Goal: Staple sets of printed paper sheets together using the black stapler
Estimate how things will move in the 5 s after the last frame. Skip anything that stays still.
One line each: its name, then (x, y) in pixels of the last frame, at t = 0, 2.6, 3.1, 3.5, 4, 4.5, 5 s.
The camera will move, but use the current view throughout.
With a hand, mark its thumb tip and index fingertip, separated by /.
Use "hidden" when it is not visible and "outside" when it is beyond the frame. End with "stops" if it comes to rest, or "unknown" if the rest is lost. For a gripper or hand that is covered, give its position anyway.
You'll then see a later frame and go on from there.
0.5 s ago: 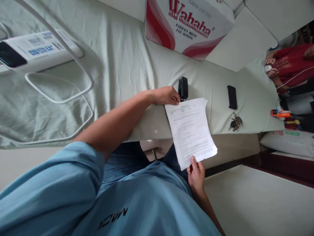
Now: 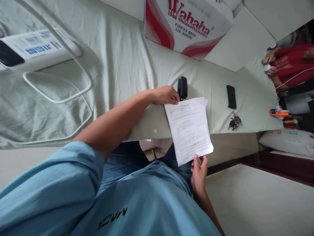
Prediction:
stack of printed paper sheets: (189, 130) (203, 127) (208, 113) (209, 118) (206, 121) (207, 130) (199, 135)
left hand: (177, 104)/(179, 104) (180, 114)/(182, 111) (185, 105)/(178, 108) unknown

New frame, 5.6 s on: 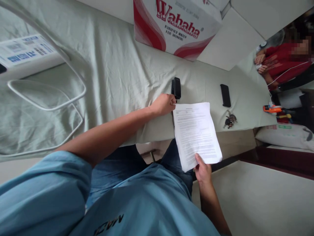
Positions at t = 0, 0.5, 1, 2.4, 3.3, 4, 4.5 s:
stack of printed paper sheets: (196, 136) (194, 133) (195, 137) (193, 133) (183, 131) (189, 130) (192, 134)
left hand: (172, 106)/(174, 105) (162, 91)/(171, 78) (169, 102)/(178, 92) (166, 101)/(179, 100) (173, 119)/(174, 119) (170, 112)/(175, 114) (170, 113)/(175, 113)
right hand: (196, 153)/(197, 148) (195, 151)/(198, 145) (197, 156)/(198, 150) (194, 151)/(195, 146) (194, 155)/(191, 147) (204, 134)/(203, 131) (211, 135)/(210, 132)

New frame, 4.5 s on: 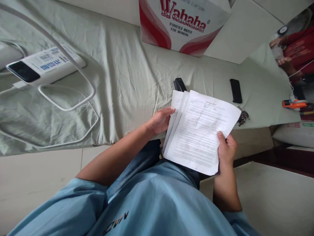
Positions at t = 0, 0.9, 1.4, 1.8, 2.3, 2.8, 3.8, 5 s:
stack of printed paper sheets: (199, 132) (197, 130) (198, 124) (193, 127) (192, 127) (244, 103) (202, 122) (197, 138)
left hand: (177, 110)/(181, 111) (176, 109)/(180, 111) (175, 106)/(180, 109) (177, 108)/(180, 110) (178, 109)/(181, 112) (200, 84)/(209, 109) (191, 108)/(192, 117) (183, 106)/(185, 107)
right hand: (220, 132)/(218, 130) (215, 129)/(213, 127) (220, 127)/(221, 128) (216, 126)/(215, 128) (212, 127)/(217, 122) (230, 122)/(238, 113) (217, 127)/(216, 122) (216, 129)/(213, 130)

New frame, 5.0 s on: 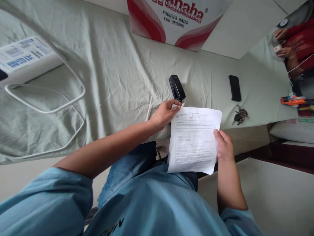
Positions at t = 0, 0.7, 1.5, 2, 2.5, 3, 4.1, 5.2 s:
stack of printed paper sheets: (194, 140) (196, 128) (194, 131) (194, 136) (194, 133) (194, 120) (181, 89) (181, 96)
black stapler: (177, 88) (178, 85) (177, 88) (176, 84) (176, 66) stops
left hand: (179, 106)/(181, 107) (178, 95)/(184, 90) (180, 98)/(182, 93) (176, 95)/(182, 90) (172, 77)/(176, 64) (159, 104)/(166, 92) (170, 75)/(173, 80) (156, 69)/(170, 76)
right hand: (214, 130)/(210, 131) (211, 113)/(209, 117) (211, 119)/(209, 122) (212, 127)/(209, 128) (212, 123)/(210, 124) (212, 108)/(211, 114) (202, 80)/(204, 82) (202, 83)/(204, 85)

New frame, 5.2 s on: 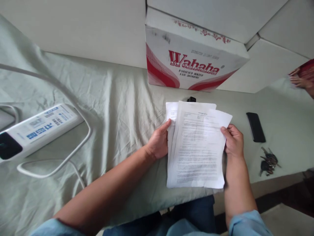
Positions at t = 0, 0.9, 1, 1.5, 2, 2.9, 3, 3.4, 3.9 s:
stack of printed paper sheets: (197, 145) (204, 147) (204, 148) (200, 147) (199, 148) (199, 150) (199, 150) (196, 147) (194, 148)
left hand: (172, 120)/(185, 125) (177, 124)/(187, 129) (177, 122)/(187, 127) (183, 130)/(188, 129) (180, 126)/(186, 127) (177, 121)/(185, 124) (177, 121)/(184, 124) (177, 121)/(184, 125) (181, 124)/(186, 127)
right hand: (220, 128)/(222, 128) (231, 127)/(230, 122) (226, 127)/(224, 123) (220, 127)/(219, 122) (217, 127)/(216, 123) (217, 127)/(215, 123) (216, 127)/(215, 124) (224, 128)/(223, 127) (221, 128)/(219, 129)

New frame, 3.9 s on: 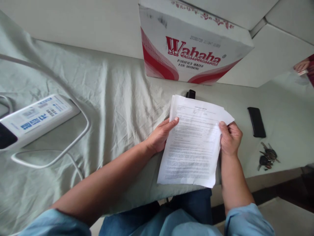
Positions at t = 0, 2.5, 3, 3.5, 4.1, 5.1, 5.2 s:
stack of printed paper sheets: (192, 142) (226, 138) (204, 160) (200, 168) (203, 163) (201, 152) (201, 152)
right hand: (220, 122)/(219, 123) (235, 165)/(240, 151) (248, 160)/(247, 149) (213, 143)/(209, 128) (214, 131)/(211, 133) (218, 120)/(217, 123) (218, 120)/(217, 123)

